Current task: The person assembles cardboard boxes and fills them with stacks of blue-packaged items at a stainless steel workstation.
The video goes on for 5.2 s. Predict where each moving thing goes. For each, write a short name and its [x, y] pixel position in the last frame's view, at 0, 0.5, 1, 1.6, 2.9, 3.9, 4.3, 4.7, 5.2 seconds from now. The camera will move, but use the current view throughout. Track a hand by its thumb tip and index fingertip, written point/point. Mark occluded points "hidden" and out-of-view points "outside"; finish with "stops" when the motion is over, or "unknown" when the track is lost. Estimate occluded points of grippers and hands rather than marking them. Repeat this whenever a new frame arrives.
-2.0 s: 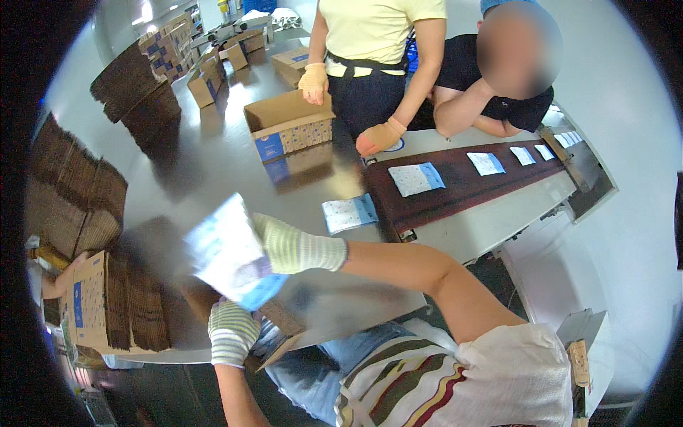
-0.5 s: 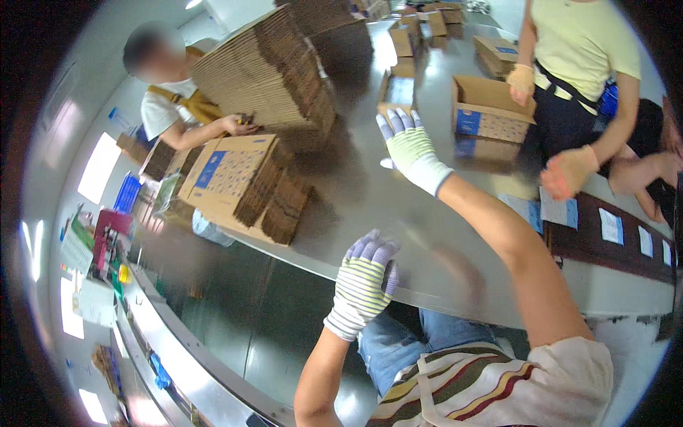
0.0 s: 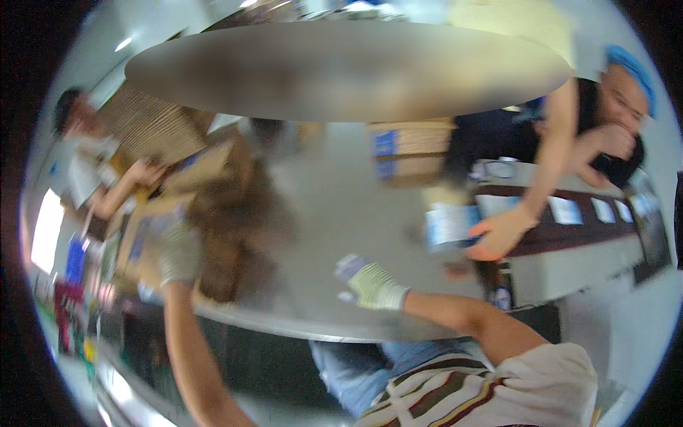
brown cardboard box with blue label: [306, 103] [303, 81] stops
brown cardboard box with blue label: [155, 235] [149, 256] [298, 306] [360, 312] [330, 301] [311, 318] [326, 315] [338, 313] [319, 310]
left hand: [193, 235]/[179, 209] [181, 229]/[177, 217] [204, 400]/[176, 376] [250, 336]/[235, 317] [359, 318]/[331, 290] [338, 346]/[342, 322] [282, 367]/[268, 350] [341, 375]/[329, 357] [347, 354]/[340, 349]
right hand: [345, 294]/[341, 271] [342, 301]/[338, 277] [375, 220]/[366, 206] [385, 242]/[372, 225] [344, 270]/[340, 261] [299, 342]/[283, 313] [317, 345]/[305, 316] [330, 318]/[336, 304] [324, 290]/[307, 269]

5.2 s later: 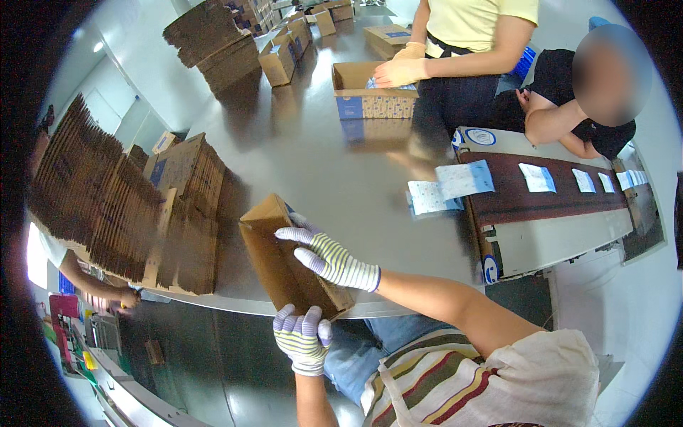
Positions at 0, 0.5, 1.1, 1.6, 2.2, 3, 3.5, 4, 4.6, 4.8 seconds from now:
stack of blue and white packets: hidden hidden hidden hidden [440, 194] [440, 194] [440, 194] [440, 194] [437, 194] [429, 214]
left hand: [325, 317]/[318, 312] [323, 315]/[320, 308] [325, 315]/[322, 308] [328, 312]/[324, 307] [327, 314]/[325, 309] [333, 311]/[325, 306] [336, 313]/[324, 316] [340, 312]/[324, 317] [338, 315]/[322, 318] [336, 317]/[321, 320]
right hand: [299, 252]/[282, 233] [301, 252]/[286, 235] [302, 252]/[286, 234] [304, 250]/[287, 234] [304, 252]/[287, 236] [303, 249]/[284, 235] [361, 263]/[355, 247] [500, 162]/[496, 151] [447, 190]/[436, 173] [439, 215]/[434, 191]

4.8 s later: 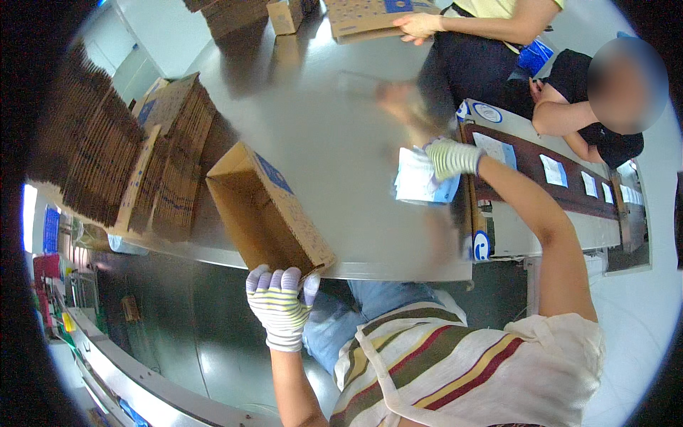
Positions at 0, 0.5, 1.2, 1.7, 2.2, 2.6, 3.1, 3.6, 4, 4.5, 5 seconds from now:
brown cardboard box with blue label: [265, 213] [268, 212] [255, 209] [285, 209] [269, 211] [275, 211] [273, 212] [278, 210] [293, 221] [289, 216] [274, 216]
stack of blue and white packets: [427, 176] [359, 260] [289, 237] [305, 249] [319, 257] [329, 262] [328, 265] [334, 259] [336, 246] [313, 262] [300, 272]
stack of blue and white packets: hidden [439, 160] [439, 160] [439, 160] [439, 160] [439, 160] [429, 189] [381, 221] [249, 212] [287, 220] [283, 230]
left hand: [315, 272]/[299, 274] [327, 265]/[309, 270] [283, 243]/[270, 227] [302, 209]/[296, 210] [314, 249]/[296, 243] [325, 244]/[309, 238] [324, 242]/[309, 237] [327, 239]/[313, 239] [328, 238]/[314, 232] [270, 166]/[266, 165] [288, 192]/[283, 190]
right hand: [434, 182]/[432, 157] [373, 252]/[360, 243] [316, 257]/[292, 209] [327, 282]/[307, 227] [329, 280]/[323, 250] [453, 133]/[447, 118] [445, 192]/[428, 166] [390, 235]/[370, 190] [258, 229]/[244, 185] [303, 235]/[282, 177] [328, 289]/[305, 243]

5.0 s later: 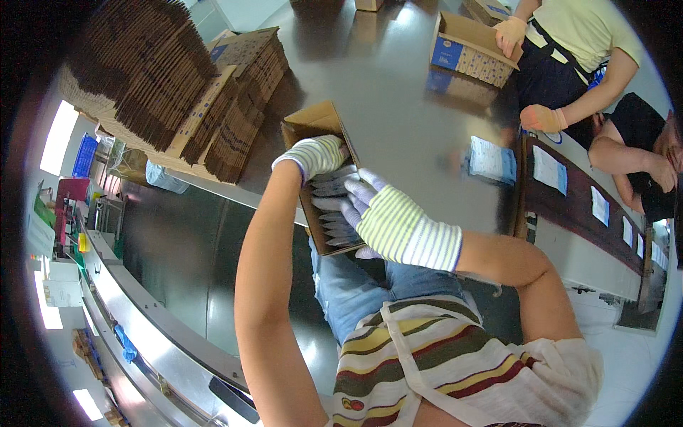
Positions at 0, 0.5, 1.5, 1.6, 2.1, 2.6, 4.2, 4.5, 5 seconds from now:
brown cardboard box with blue label: [326, 176] [322, 176] [338, 169] [339, 168] [362, 168] [370, 160] [401, 1] stops
stack of blue and white packets: [339, 232] [349, 226] [357, 227] [357, 226] [367, 221] hidden hidden hidden hidden
stack of blue and white packets: [332, 190] [348, 202] [362, 209] [361, 208] hidden hidden hidden hidden hidden
stack of blue and white packets: [492, 161] [492, 161] [453, 212] [435, 189] [316, 124] [352, 142] hidden hidden hidden
left hand: [342, 157]/[337, 155] [347, 185]/[338, 168] [357, 187]/[344, 167] [361, 188]/[344, 166] [372, 183]/[355, 167] [376, 195]/[369, 181] [232, 161]/[239, 136] unknown
right hand: [363, 253]/[351, 205] [425, 212]/[426, 173] [452, 217]/[455, 190] [439, 203]/[440, 161] [322, 141]/[317, 102] [363, 276]/[350, 253] [388, 160]/[385, 149] [385, 160]/[382, 150] [381, 163]/[380, 152]

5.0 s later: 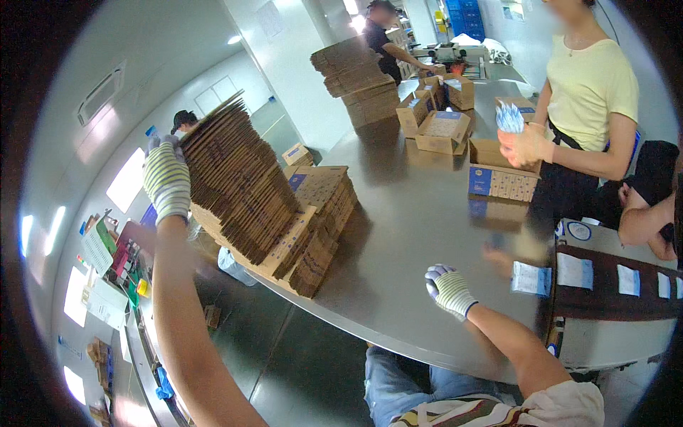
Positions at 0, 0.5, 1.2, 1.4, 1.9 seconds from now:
brown cardboard box with blue label: [208, 117] [240, 125] [399, 330] [396, 334] [416, 320]
left hand: [175, 145]/[172, 136] [160, 272]/[150, 250] [316, 327]/[309, 316] [329, 328]/[300, 319] [390, 325]/[350, 294]
right hand: [431, 285]/[431, 276] [442, 254]/[454, 224] [458, 298]/[455, 288] [456, 313]/[452, 298] [453, 335]/[465, 310]

